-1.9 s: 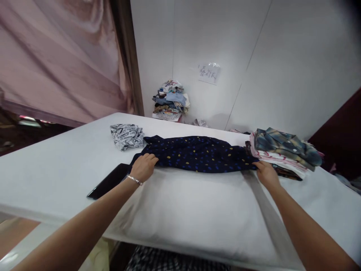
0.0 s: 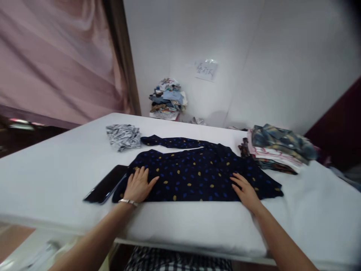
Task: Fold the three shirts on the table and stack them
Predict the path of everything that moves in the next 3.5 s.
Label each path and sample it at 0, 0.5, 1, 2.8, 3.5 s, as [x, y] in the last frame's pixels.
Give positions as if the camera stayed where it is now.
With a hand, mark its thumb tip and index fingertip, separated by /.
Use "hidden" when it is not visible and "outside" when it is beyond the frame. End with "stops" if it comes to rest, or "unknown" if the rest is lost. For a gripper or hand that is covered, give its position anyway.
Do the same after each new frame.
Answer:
navy shirt with blue and yellow dots: [195, 175] [186, 172] [186, 171] [196, 174] [202, 174]
left hand: [157, 178]/[149, 169] [155, 177]/[150, 169] [156, 175]/[155, 167] [146, 148]/[151, 154] [160, 162]/[160, 163]
right hand: [233, 185]/[230, 180] [234, 162]/[233, 157] [253, 132]/[252, 136] [245, 178]/[241, 175] [246, 180]/[242, 176]

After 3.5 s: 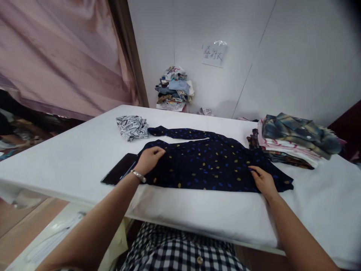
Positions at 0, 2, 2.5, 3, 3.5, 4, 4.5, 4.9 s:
navy shirt with blue and yellow dots: [206, 164] [193, 160] [193, 160] [192, 163] [202, 167] [206, 172] [203, 172] [199, 169]
right hand: [252, 171]/[248, 168] [285, 181]/[277, 175] [283, 178]/[280, 173] [273, 167]/[272, 172] [233, 166]/[233, 160] [233, 169]/[233, 161] [205, 134]/[205, 132] [241, 103]/[228, 109]

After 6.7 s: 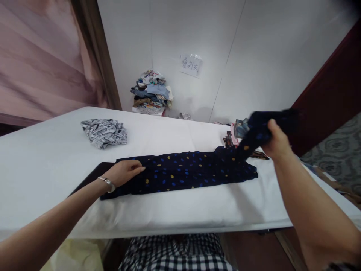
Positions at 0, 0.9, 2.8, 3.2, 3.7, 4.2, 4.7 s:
navy shirt with blue and yellow dots: [183, 170] [179, 171] [184, 167] [187, 166] [194, 169] [194, 169] [199, 172]
right hand: [267, 120]/[258, 121] [224, 154]/[217, 150] [241, 151]/[239, 151] [230, 151]/[225, 150] [221, 150]/[219, 145] [211, 163]/[210, 158] [212, 161]/[212, 156]

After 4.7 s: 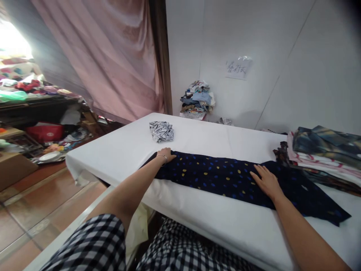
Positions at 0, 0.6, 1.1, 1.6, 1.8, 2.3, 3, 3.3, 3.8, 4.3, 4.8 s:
navy shirt with blue and yellow dots: [231, 178] [234, 177] [229, 175] [236, 175] [242, 176] [249, 180] [225, 176] [223, 176] [220, 175] [219, 175] [223, 176]
left hand: [175, 156]/[171, 153] [176, 157]/[172, 156] [167, 158]/[167, 152] [178, 147]/[177, 143] [212, 147]/[208, 142] [204, 160]/[195, 154] [184, 160]/[179, 153] [191, 159]/[188, 147] [205, 171]/[205, 161] [200, 161]/[199, 155] [185, 159]/[181, 159]
right hand: [252, 173]/[253, 166] [254, 172]/[255, 165] [247, 175]/[245, 168] [240, 179]/[238, 171] [244, 177]/[240, 171] [250, 174]/[247, 164] [244, 179]/[239, 172] [292, 180]/[298, 181] [262, 170]/[265, 162] [228, 172]/[231, 165] [230, 172]/[232, 165]

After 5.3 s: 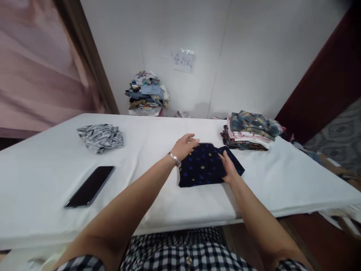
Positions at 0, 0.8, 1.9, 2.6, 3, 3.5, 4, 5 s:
navy shirt with blue and yellow dots: [208, 163] [200, 164] [202, 165] [203, 168] [201, 166] [196, 126] [184, 169] [183, 169]
left hand: [199, 142]/[195, 138] [145, 156]/[157, 159] [190, 175]/[188, 166] [199, 154]/[197, 146] [204, 153]/[202, 150] [183, 123]/[183, 119] [167, 185]/[169, 183] [171, 166]/[166, 160]
right hand: [222, 151]/[210, 152] [160, 162]/[161, 142] [202, 166]/[203, 156] [221, 183]/[221, 185] [208, 168]/[206, 174] [211, 137]/[212, 131] [205, 183]/[201, 180] [197, 170]/[197, 161]

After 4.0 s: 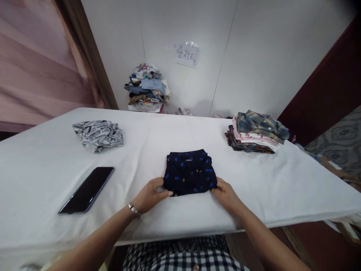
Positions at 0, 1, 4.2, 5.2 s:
navy shirt with blue and yellow dots: [190, 172] [188, 177] [236, 108] [236, 108]
left hand: [171, 189]/[173, 186] [175, 169]/[169, 161] [162, 178]/[163, 176] unknown
right hand: [212, 188]/[207, 185] [203, 173]/[203, 163] unknown

